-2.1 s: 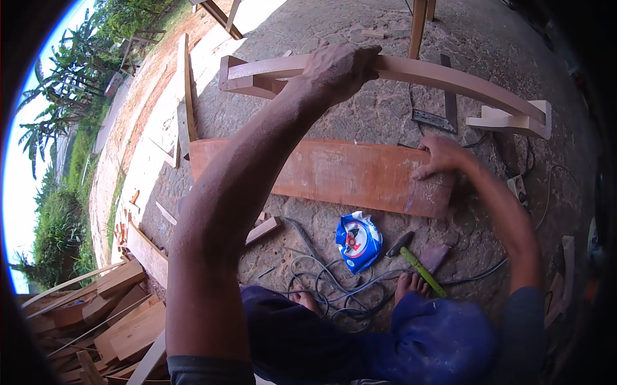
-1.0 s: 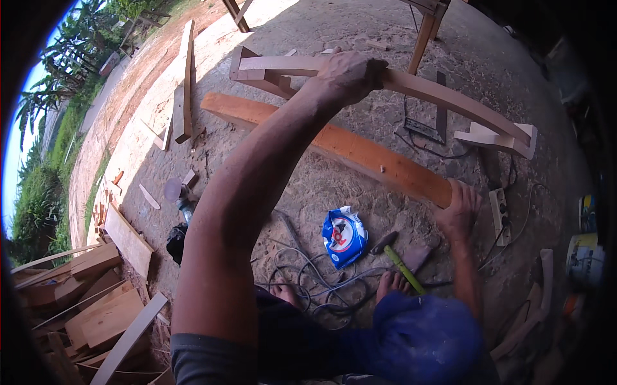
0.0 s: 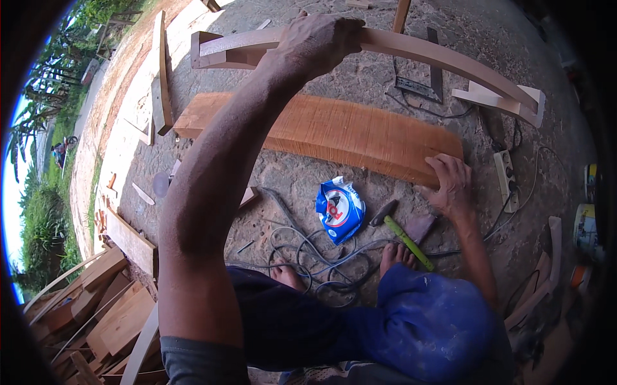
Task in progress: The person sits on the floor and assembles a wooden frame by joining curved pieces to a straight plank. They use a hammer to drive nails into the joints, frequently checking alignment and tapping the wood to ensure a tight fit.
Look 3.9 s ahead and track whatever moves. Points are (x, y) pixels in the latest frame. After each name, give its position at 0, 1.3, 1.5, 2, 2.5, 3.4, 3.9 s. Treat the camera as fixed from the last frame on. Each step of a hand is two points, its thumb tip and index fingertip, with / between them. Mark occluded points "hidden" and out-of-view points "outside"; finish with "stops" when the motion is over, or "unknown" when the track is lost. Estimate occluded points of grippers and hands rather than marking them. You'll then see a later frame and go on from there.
pale wooden frame with curved end pieces: (376, 40) (367, 144) (361, 156) (350, 150) (319, 152) (324, 153) (311, 148)
metal try square: (432, 77) (432, 77) (432, 77) (432, 77) (432, 77) (434, 58) (406, 67)
left hand: (361, 47)/(364, 24) (345, 148)/(360, 126) (331, 158)/(350, 131) (313, 163)/(321, 131) (197, 147)/(187, 157) (223, 143)/(209, 145) (228, 139)/(214, 149)
right hand: (424, 185)/(433, 154) (498, 135)/(506, 123) (478, 152)/(492, 133) (483, 148)/(486, 114) (460, 136)/(473, 118) (406, 83)/(419, 73) (403, 67)/(404, 75)

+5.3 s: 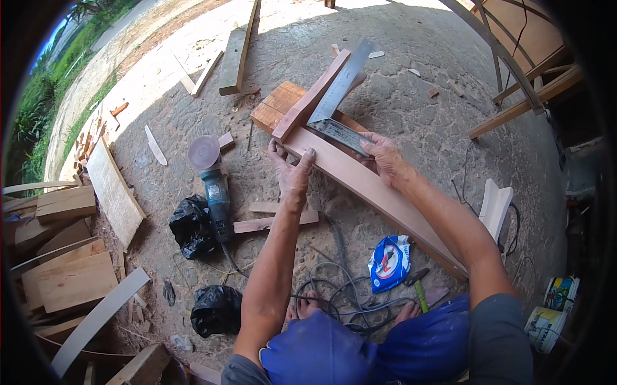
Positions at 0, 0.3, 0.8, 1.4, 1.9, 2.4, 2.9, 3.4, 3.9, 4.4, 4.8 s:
pale wooden frame with curved end pieces: (378, 193) (371, 191) (368, 187) (372, 190) (368, 189) (391, 207) (385, 202) (379, 192) (369, 184) stops
hammer with green handle: (420, 292) (420, 292) (420, 292) (420, 292) (420, 292) (420, 292) (415, 290) (436, 194) (332, 41) (309, 48) (310, 59)
left hand: (312, 151)/(276, 139) (311, 151)/(274, 140) (310, 151)/(277, 134) (350, 190)/(353, 135) (334, 162)/(350, 134) (323, 179)/(346, 135) (331, 164)/(347, 137) (339, 159)/(350, 139) (348, 158)/(353, 142) stops
right hand: (360, 140)/(355, 135) (346, 152)/(339, 145) (346, 151)/(339, 144) (348, 148)/(340, 143) (345, 152)/(336, 148) (387, 170)/(383, 151) (414, 298)/(421, 282) (448, 214)/(435, 192) (353, 31)/(346, 30) (328, 40)/(324, 39) (321, 47)/(320, 45)

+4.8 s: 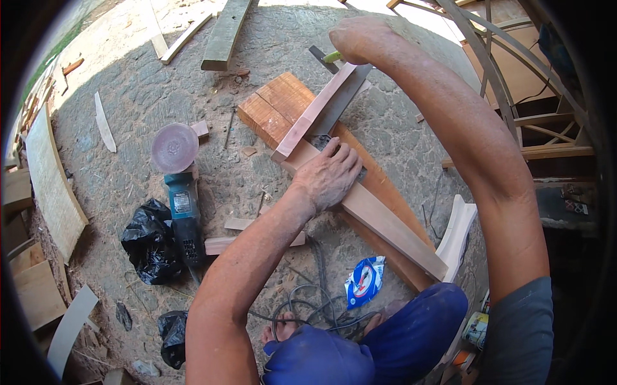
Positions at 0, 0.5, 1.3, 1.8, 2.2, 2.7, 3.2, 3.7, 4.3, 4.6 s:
hammer with green handle: (334, 58) (326, 56) (379, 147) (370, 136) (376, 138) (333, 78) (371, 109) (372, 132) stops
right hand: (352, 49)/(349, 45) (362, 59)/(349, 54) (396, 173)/(391, 157) (380, 160)/(377, 146) (393, 163)/(392, 144) (367, 91)/(362, 87) (370, 145)/(371, 138) (357, 166)/(360, 162) stops

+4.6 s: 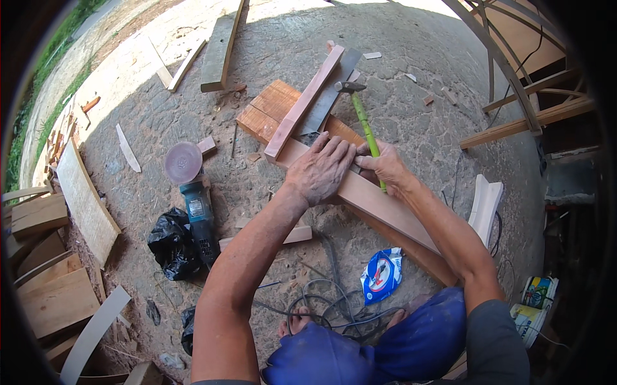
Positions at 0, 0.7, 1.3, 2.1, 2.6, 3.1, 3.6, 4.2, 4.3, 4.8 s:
pale wooden frame with curved end pieces: (368, 197) (374, 200) (387, 208) (385, 202) stops
metal try square: (322, 106) (403, 133) stops
hammer with green handle: (363, 120) (426, 142) (387, 153) (384, 154) (382, 155) (387, 154) (388, 153) (383, 155) stops
left hand: (340, 170)/(351, 146) (351, 201)/(346, 167) (318, 191)/(316, 170) (169, 248)/(165, 242) (176, 243)/(172, 233) (166, 257)/(164, 251) (180, 260)/(182, 251) (173, 235)/(171, 228) (174, 232)/(170, 224) (162, 241)/(159, 241)
right hand: (358, 158)/(361, 152) (417, 168)/(418, 164) (377, 188)/(374, 190) (373, 187)/(369, 187) (375, 188)/(371, 191) (378, 187)/(374, 187) (378, 186)/(375, 186) (375, 188)/(372, 191) stops

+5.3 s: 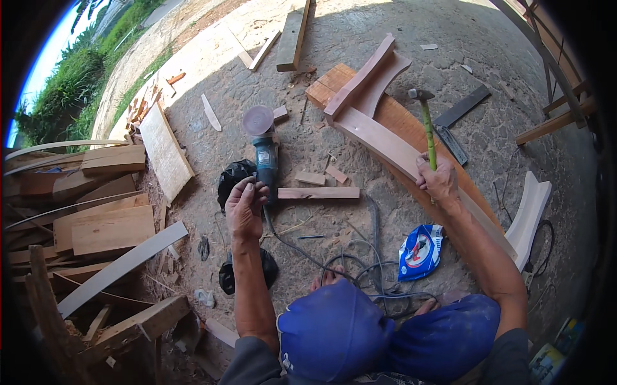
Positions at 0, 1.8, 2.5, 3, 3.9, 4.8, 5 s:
pale wooden frame with curved end pieces: (421, 168) (421, 168) (421, 168) (421, 173) (414, 180) (416, 181) (410, 178)
hammer with green handle: (427, 126) (403, 117) (388, 118) (406, 115) (393, 90) (381, 78) (406, 66)
small metal nail: (258, 186) (356, 114) stops
left hand: (247, 184)/(249, 177) (352, 116)/(350, 114) (353, 117)/(351, 113) (345, 141)/(349, 155) (374, 136)/(364, 148) stops
right hand: (417, 158)/(417, 162) (410, 155)/(408, 130) (402, 154)/(396, 122) (402, 152)/(402, 129) (414, 158)/(408, 124) (416, 142)/(401, 110) (417, 145)/(407, 105)

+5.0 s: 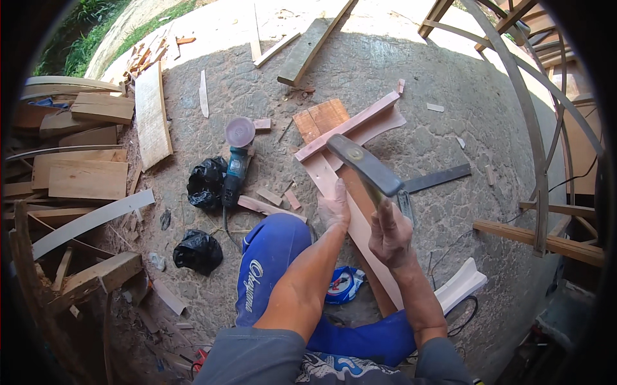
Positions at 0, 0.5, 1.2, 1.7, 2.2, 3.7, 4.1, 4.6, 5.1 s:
metal try square: (424, 183) (424, 183) (424, 183) (424, 183) (419, 182) (364, 135) (365, 135) (362, 137) (418, 170)
hammer with green handle: (371, 188) (350, 180) (364, 174) (442, 210) (435, 211) stops
right hand: (366, 218)/(369, 190) (375, 213)/(371, 187) (381, 207)/(380, 182) (422, 221)/(434, 209) (395, 209)/(401, 200) (347, 181)/(346, 163) (347, 182)/(346, 163) (348, 182)/(349, 163) (403, 198)/(405, 184)

